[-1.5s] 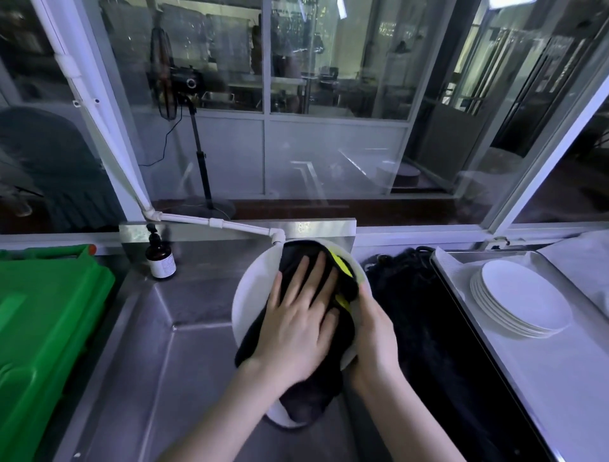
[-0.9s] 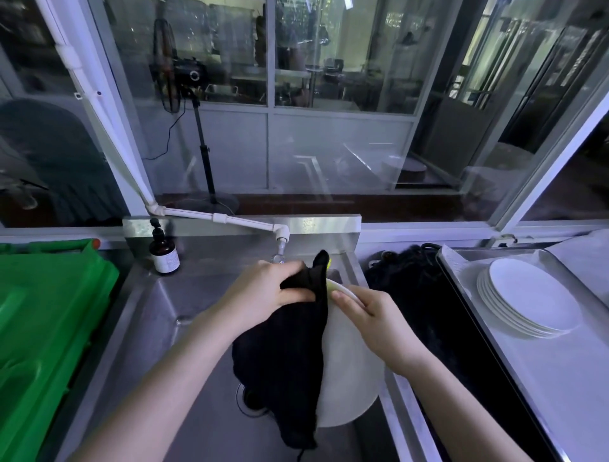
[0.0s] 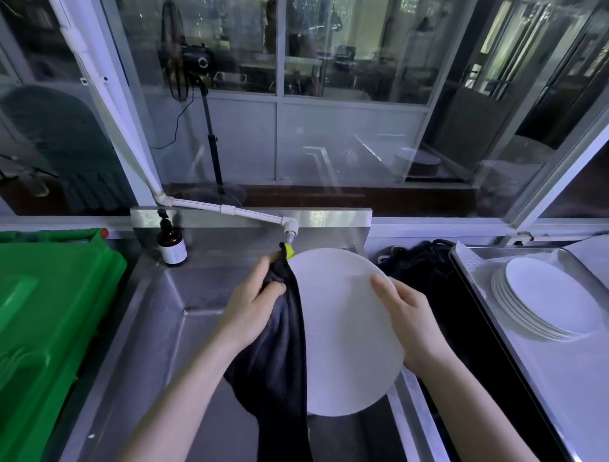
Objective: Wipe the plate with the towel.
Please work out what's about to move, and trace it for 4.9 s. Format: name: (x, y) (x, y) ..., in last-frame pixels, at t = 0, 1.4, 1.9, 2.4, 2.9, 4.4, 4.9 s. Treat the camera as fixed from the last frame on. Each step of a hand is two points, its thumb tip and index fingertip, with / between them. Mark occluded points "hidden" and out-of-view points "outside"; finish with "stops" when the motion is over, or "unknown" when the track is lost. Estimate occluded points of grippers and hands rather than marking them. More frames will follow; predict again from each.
white round plate: (331, 331) (315, 324) (322, 322) (316, 300) (334, 347) (309, 304) (325, 344)
dark towel with yellow patch: (274, 357) (269, 368) (252, 363) (266, 365) (271, 341) (271, 361) (255, 345)
left hand: (283, 280)/(292, 259) (265, 282)/(265, 288) (271, 296)/(271, 295) (263, 282)/(261, 290) (305, 294)/(298, 289) (251, 292)/(254, 296) (291, 289)/(281, 294)
right hand: (372, 276)/(356, 285) (348, 270)/(360, 300) (365, 273)/(375, 304) (371, 266)/(371, 303) (319, 286)/(340, 297) (363, 271)/(374, 313) (319, 279)/(361, 298)

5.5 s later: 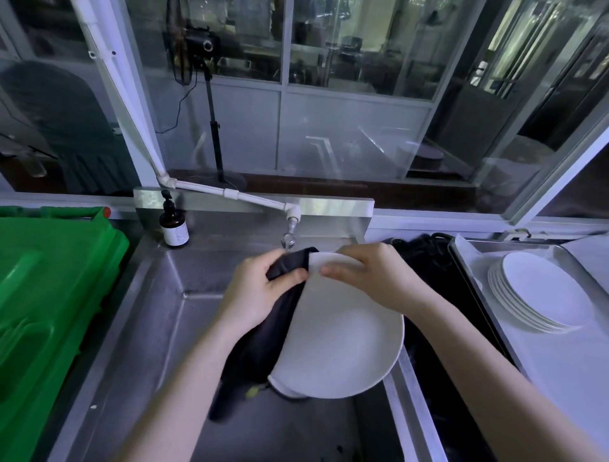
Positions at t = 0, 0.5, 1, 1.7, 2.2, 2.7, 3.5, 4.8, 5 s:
white round plate: (333, 326) (301, 284) (311, 274) (328, 336) (292, 290) (306, 293) (313, 277) (348, 284) (342, 277)
dark towel with yellow patch: (262, 333) (276, 361) (259, 308) (263, 333) (282, 371) (251, 345) (292, 266) stops
left hand: (307, 270)/(294, 273) (247, 262)/(248, 268) (255, 248)/(256, 252) (300, 280)/(292, 285) (239, 289)/(240, 295) (249, 265)/(250, 268) (324, 271)/(324, 234) (288, 272)/(294, 243) (308, 280)/(316, 250)
right hand: (320, 266)/(347, 279) (348, 252)/(347, 271) (353, 234)/(350, 263) (316, 270)/(351, 284) (343, 279)/(336, 283) (323, 331)/(295, 318) (344, 239)/(318, 278) (406, 246)/(377, 249) (398, 249)/(370, 251)

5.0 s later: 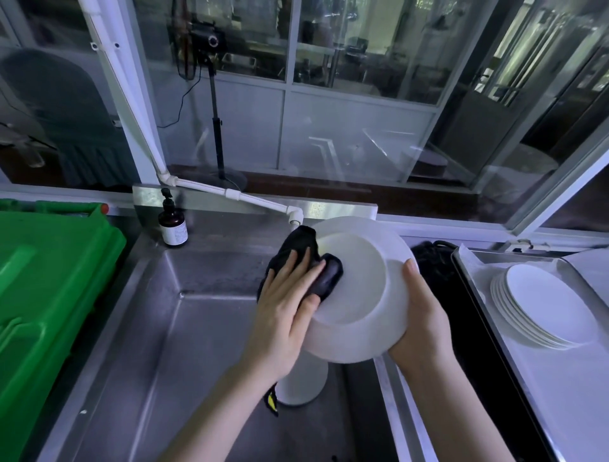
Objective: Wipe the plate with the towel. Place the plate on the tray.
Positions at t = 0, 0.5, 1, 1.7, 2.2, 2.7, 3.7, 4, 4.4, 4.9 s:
white round plate: (347, 289) (352, 263) (334, 280) (332, 287) (337, 291) (347, 304) (481, 320) (523, 324) (573, 329) (576, 312)
dark towel with yellow patch: (297, 276) (303, 305) (318, 290) (284, 318) (293, 296) (301, 309) (407, 379) (458, 373) (527, 387) (510, 350)
left hand: (312, 291)/(321, 260) (345, 325)/(351, 285) (347, 311)/(359, 274) (310, 270)/(315, 239) (319, 268)/(323, 239) (341, 276)/(345, 240) (441, 294)/(437, 305) (485, 314)/(495, 310) (539, 313)/(534, 302) (537, 318)/(535, 291)
right hand: (408, 262)/(376, 262) (412, 243)/(381, 248) (379, 264)/(343, 260) (382, 272)/(346, 266) (390, 273)/(357, 265) (399, 287)/(365, 277) (484, 366)/(469, 323) (557, 401)/(555, 337) outside outside

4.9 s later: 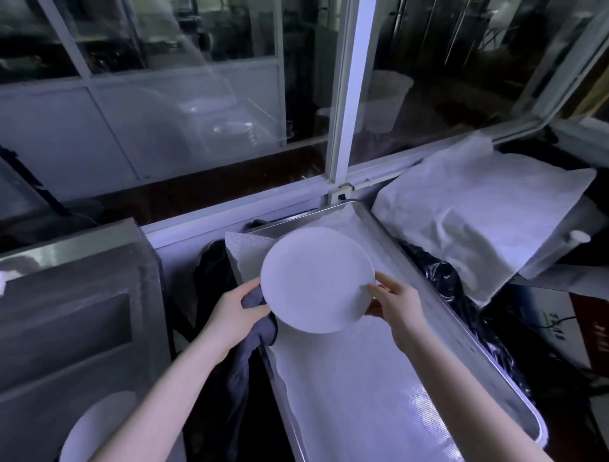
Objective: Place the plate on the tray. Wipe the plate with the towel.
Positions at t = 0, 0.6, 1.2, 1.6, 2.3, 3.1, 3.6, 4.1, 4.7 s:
white round plate: (317, 279) (322, 260) stops
dark towel with yellow patch: (233, 367) (255, 334) (246, 345) (201, 344) outside outside outside outside outside
white round plate: (103, 433) (103, 433) (103, 433) (103, 433) (103, 433) (97, 441) (121, 440) (112, 443) (38, 443)
left hand: (269, 308)/(268, 274) (280, 283)/(284, 247) (272, 290)/(262, 268) (204, 307)/(192, 280) outside outside outside outside/(50, 461) outside
right hand: (370, 292)/(358, 276) (366, 269)/(362, 270) (362, 264)/(366, 252) (247, 298)/(242, 289) outside (103, 428)/(121, 415) (134, 430)/(144, 416) (128, 427)/(144, 413) (60, 402)/(46, 406)

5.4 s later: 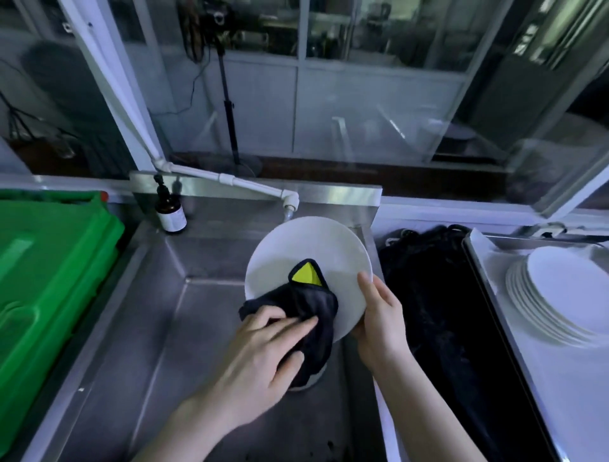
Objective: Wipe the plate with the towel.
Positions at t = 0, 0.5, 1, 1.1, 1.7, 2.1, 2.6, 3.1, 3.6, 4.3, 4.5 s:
dark towel with yellow patch: (297, 319) (279, 343) (275, 297) (277, 310) (262, 298) (289, 299) (282, 290) (249, 307) (264, 305) (244, 315) (259, 338)
white round plate: (308, 281) (332, 274) (307, 283) (320, 273) (310, 284) (296, 280) (312, 270) (296, 305) (314, 320) (307, 289) (298, 276)
left hand: (300, 351)/(313, 317) (296, 308)/(301, 268) (305, 267)/(300, 230) (300, 278)/(296, 238) (294, 264)/(291, 230) (328, 307)/(341, 266) (300, 317)/(305, 278) (293, 250)/(286, 219) (293, 267)/(271, 269) (256, 256)/(256, 275) (241, 262)/(250, 274)
right hand: (358, 273)/(342, 279) (385, 269)/(369, 273) (357, 275)/(338, 286) (372, 264)/(353, 273) (359, 270)/(346, 288) (349, 273)/(339, 290) (362, 260)/(347, 275) (333, 271)/(319, 276) (311, 258)/(332, 278) (341, 231)/(349, 260) (347, 251)/(339, 273)

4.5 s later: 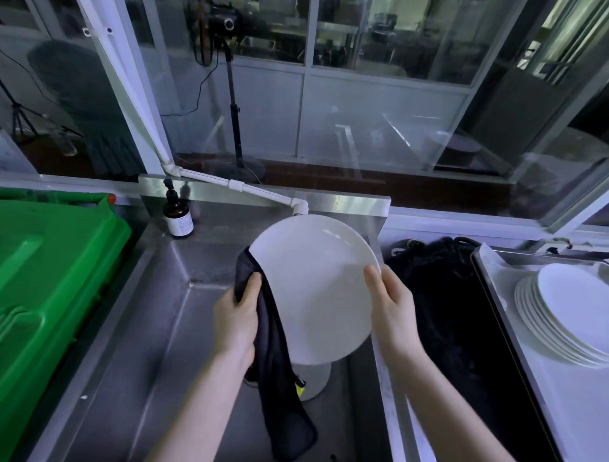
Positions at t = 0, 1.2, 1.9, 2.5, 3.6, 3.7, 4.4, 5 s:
dark towel with yellow patch: (271, 352) (249, 330) (254, 352) (244, 332) (258, 337) (262, 344) (269, 345) (243, 314)
white round plate: (311, 290) (317, 295) (295, 285) (309, 292) (302, 284) (301, 291) (304, 273) (311, 295)
left hand: (255, 273)/(263, 286) (262, 262)/(258, 279) (237, 271)/(243, 283) (249, 265)/(250, 277) (247, 267)/(252, 282) (247, 273)/(252, 285) (241, 263)/(249, 280) (258, 256)/(257, 270)
right hand: (364, 267)/(355, 289) (367, 238)/(373, 276) (356, 262)/(345, 292) (346, 240)/(375, 274) (359, 243)/(374, 287) (362, 264)/(355, 303) (369, 248)/(355, 284) (340, 237)/(359, 270)

